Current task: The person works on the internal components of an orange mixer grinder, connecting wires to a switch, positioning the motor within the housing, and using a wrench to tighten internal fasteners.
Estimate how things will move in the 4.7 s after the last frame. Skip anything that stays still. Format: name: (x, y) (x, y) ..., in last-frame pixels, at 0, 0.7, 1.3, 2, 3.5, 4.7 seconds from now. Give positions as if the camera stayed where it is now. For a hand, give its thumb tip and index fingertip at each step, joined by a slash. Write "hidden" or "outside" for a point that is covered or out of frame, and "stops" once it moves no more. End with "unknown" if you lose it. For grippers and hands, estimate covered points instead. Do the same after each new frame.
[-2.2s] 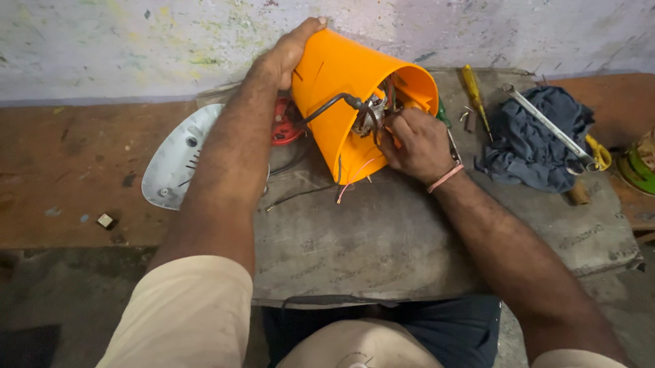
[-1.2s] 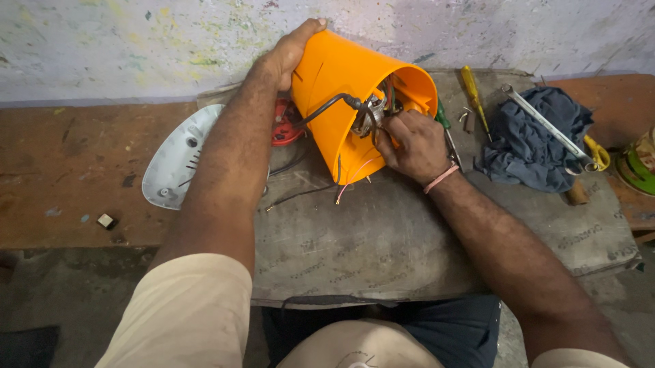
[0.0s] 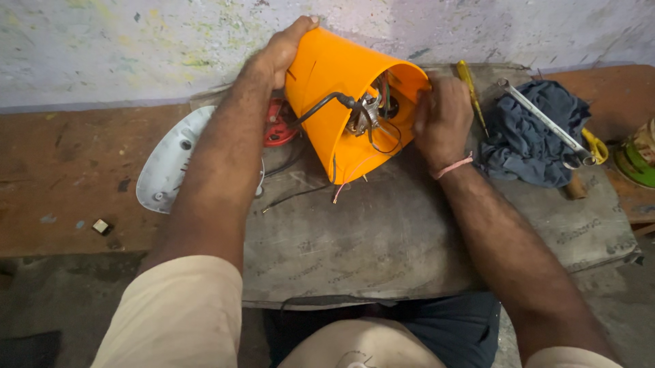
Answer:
right hand: (425, 93)/(428, 81) (376, 130)/(386, 130) (385, 138)/(381, 127) (375, 131)/(385, 129) (426, 93)/(429, 82) (490, 73)/(509, 59)

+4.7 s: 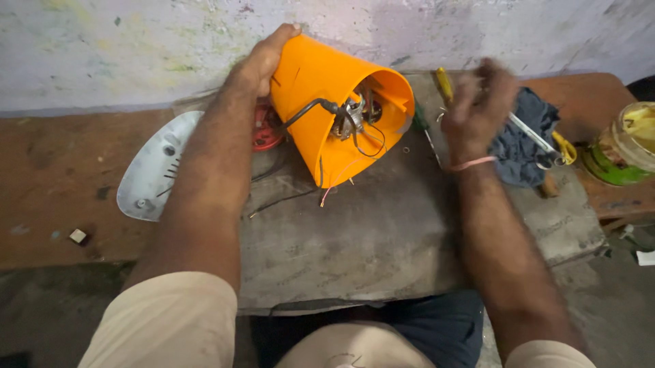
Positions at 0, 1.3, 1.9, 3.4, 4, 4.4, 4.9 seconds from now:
silver ring wrench: (524, 128) (420, 89) (398, 132) (498, 121) stops
right hand: (467, 80)/(483, 67) (386, 127)/(375, 123) (376, 135)/(383, 136) (400, 94)/(410, 94) (399, 97)/(407, 93) (401, 97)/(408, 93) (415, 91)/(425, 76)

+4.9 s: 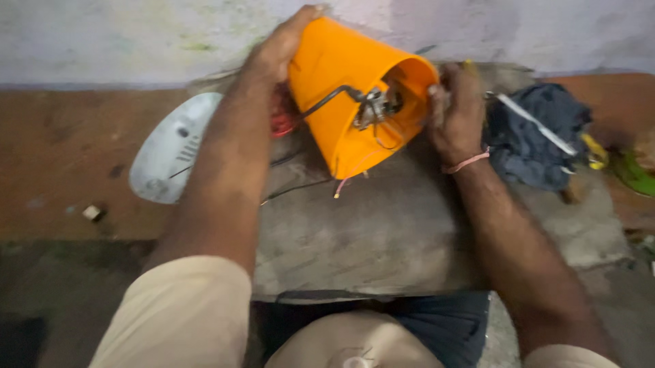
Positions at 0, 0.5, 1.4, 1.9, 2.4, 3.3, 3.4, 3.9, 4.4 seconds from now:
silver ring wrench: (534, 123) (547, 116) (470, 88) (433, 63) (459, 82) (453, 102) (455, 102) (456, 103) (503, 85)
right hand: (449, 85)/(462, 69) (521, 106)/(528, 101) (429, 124)/(409, 118) (408, 110)/(397, 99) (407, 125)/(407, 106) (400, 129)/(409, 123) (401, 127)/(409, 122) (400, 128)/(410, 124) (444, 116)/(459, 116)

